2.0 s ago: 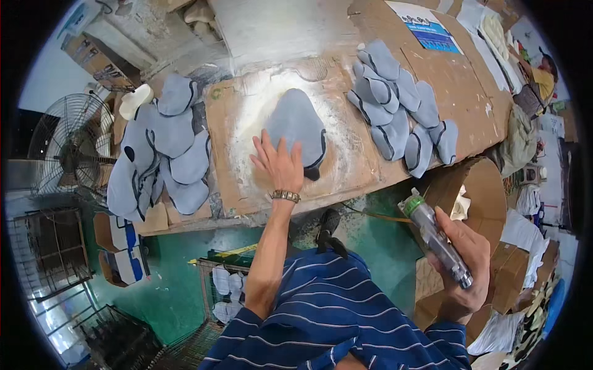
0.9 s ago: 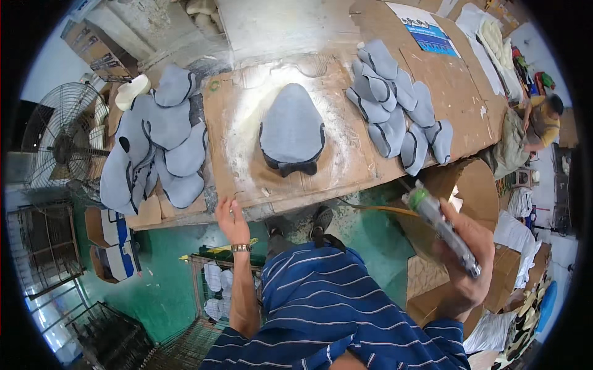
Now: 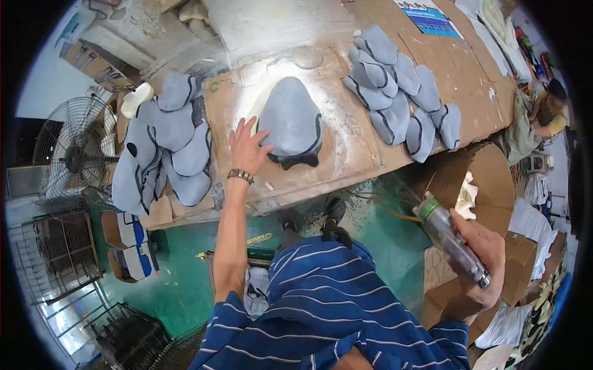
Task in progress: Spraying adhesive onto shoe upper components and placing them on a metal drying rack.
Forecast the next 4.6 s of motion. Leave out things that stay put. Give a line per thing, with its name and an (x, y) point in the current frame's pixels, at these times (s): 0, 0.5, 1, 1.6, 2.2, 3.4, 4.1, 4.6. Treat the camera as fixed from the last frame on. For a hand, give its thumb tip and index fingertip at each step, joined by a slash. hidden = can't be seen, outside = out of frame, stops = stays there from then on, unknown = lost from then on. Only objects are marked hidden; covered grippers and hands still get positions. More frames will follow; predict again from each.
metal spray gun with green collar: (451, 240) (439, 260) (427, 260) (372, 171) (354, 134) stops
gray fabric upper with black trim: (290, 118) (295, 116) (297, 119) (290, 126) (296, 119) (209, 88) (131, 97) (186, 177)
left hand: (268, 145)/(265, 130) (271, 130)/(269, 123) (281, 139)/(278, 131) (260, 147)/(255, 132) (287, 139)/(284, 134) (199, 99)/(194, 94) (121, 114)/(115, 109) (188, 205)/(186, 199)
right hand: (445, 277)/(449, 217) (433, 300)/(434, 245) (421, 290)/(429, 239) (371, 191)/(377, 163) (332, 146)/(332, 144) (331, 138)/(335, 130) (302, 147)/(301, 124) (300, 147)/(301, 125)

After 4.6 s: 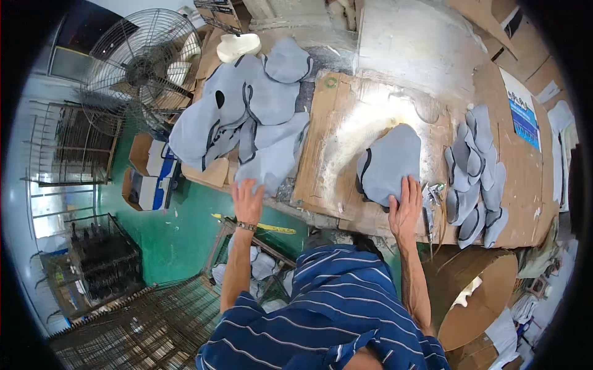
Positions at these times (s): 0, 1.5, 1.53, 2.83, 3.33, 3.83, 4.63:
metal spray gun with green collar: (430, 199) (433, 319) (426, 325) (369, 367) (319, 361) outside outside
gray fabric upper with black trim: (390, 166) (390, 166) (390, 166) (390, 166) (390, 166) (390, 166) (404, 165)
left hand: (258, 190)/(259, 184) (284, 235)/(287, 233) (282, 238)/(285, 236) (283, 233)/(286, 234) (283, 236)/(289, 235) (311, 193)/(317, 187) (394, 167)/(394, 152)
right hand: (395, 197)/(406, 179) (426, 327)/(443, 302) (422, 334)/(442, 306) outside/(393, 353) outside/(351, 349) outside/(306, 364) outside

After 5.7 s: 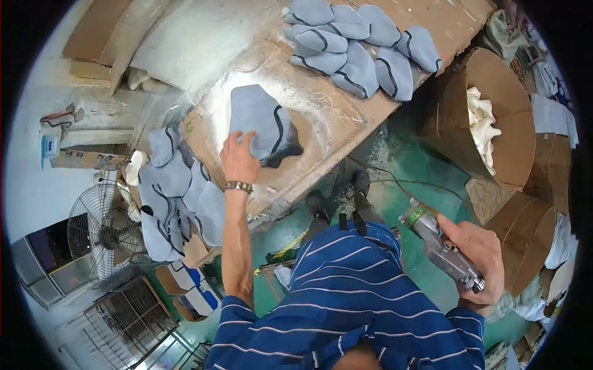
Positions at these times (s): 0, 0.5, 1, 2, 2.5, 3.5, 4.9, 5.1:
metal spray gun with green collar: (442, 246) (450, 214) (422, 192) (384, 246) (407, 241) (414, 267) (317, 95) (317, 95)
gray fabric upper with black trim: (258, 122) (258, 124) (255, 126) (258, 126) (258, 126) (255, 123) (275, 272) (296, 285)
left hand: (244, 152)/(249, 131) (260, 164)/(262, 141) (264, 165)/(260, 146) (261, 213)/(260, 201) (243, 206)/(239, 194) (235, 135)/(233, 132) (278, 290)/(274, 292) (298, 295)/(297, 297)
right hand: (442, 279)/(439, 223) (451, 234)/(444, 179) (407, 230)/(399, 156) (330, 302)/(349, 206) (388, 261)/(366, 206) (386, 309)/(400, 239) (308, 185)/(317, 182) (271, 222)/(276, 222)

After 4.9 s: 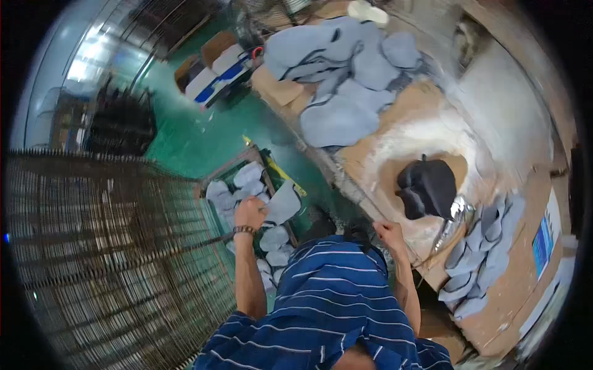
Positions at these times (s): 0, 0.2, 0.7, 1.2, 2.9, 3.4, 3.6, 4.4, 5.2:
gray fabric upper with black trim: (338, 121) (338, 121) (338, 121) (226, 159) (213, 191) stops
gray fabric upper with black trim: (283, 203) (266, 219) (252, 238) (238, 214) (226, 216) stops
gray fabric upper with black trim: (298, 46) (298, 46) (298, 46) (298, 46) (298, 46) (298, 46) (292, 42) (298, 13) (331, 6)
left hand: (264, 212)/(260, 207) (256, 225)/(253, 224) (242, 246)/(239, 246) (229, 232)/(227, 232) (257, 200)/(255, 202) (235, 211)/(236, 209) (229, 200)/(228, 200) (232, 134)/(230, 125) (298, 51)/(300, 46)
right hand: (380, 229)/(382, 235) (341, 196)/(340, 200) (326, 141)/(326, 150) (244, 156)/(246, 163) (265, 162)/(264, 164) (279, 91)/(287, 87) (274, 61)/(274, 55) outside outside

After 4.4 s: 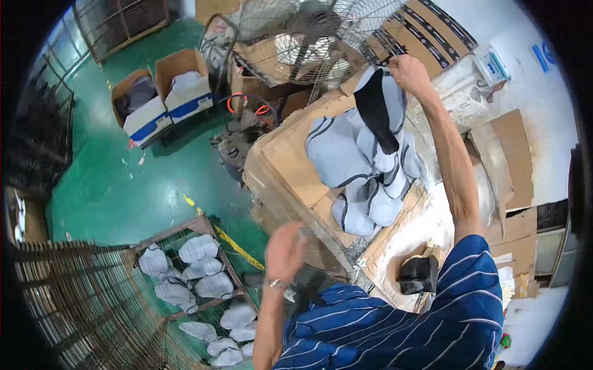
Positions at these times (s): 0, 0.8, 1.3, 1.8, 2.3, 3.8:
gray fabric upper with black trim: (381, 106) (423, 136) (401, 181) (457, 247) (432, 222) (181, 256)
gray fabric upper with black trim: hidden (391, 153) (388, 137) (373, 145) (383, 148) (349, 140)
left hand: (285, 247)/(282, 233) (378, 160)/(377, 151) (377, 135)/(365, 124) (362, 134)/(360, 117) (378, 147)/(383, 129) (180, 268)/(173, 265)
right hand: (398, 67)/(395, 62) (465, 115)/(462, 110) (447, 191)/(448, 180) (492, 240)/(492, 239) (478, 227)/(472, 212) (220, 241)/(218, 230)

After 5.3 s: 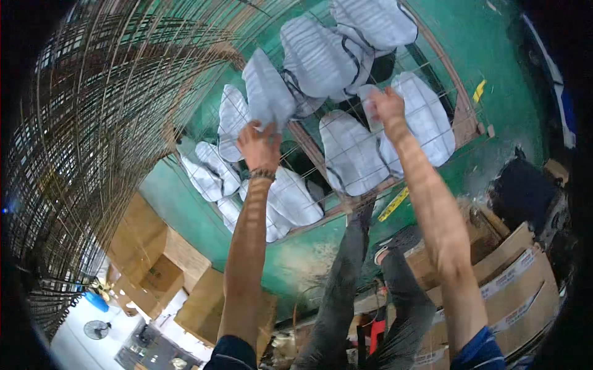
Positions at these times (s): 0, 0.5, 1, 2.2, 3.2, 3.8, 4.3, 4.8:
gray fabric upper with black trim: (269, 90) (282, 100) (288, 102) stops
gray fabric upper with black trim: hidden hidden hidden hidden hidden (254, 279) (365, 128) (384, 136)
gray fabric upper with black trim: hidden hidden hidden hidden hidden (504, 335) (452, 109) (463, 132)
left hand: (271, 137)/(264, 121) (301, 142)/(288, 128) (367, 178)/(362, 170) unknown
right hand: (365, 78)/(377, 74) (424, 267)/(426, 258) (420, 315)/(425, 306) outside unknown

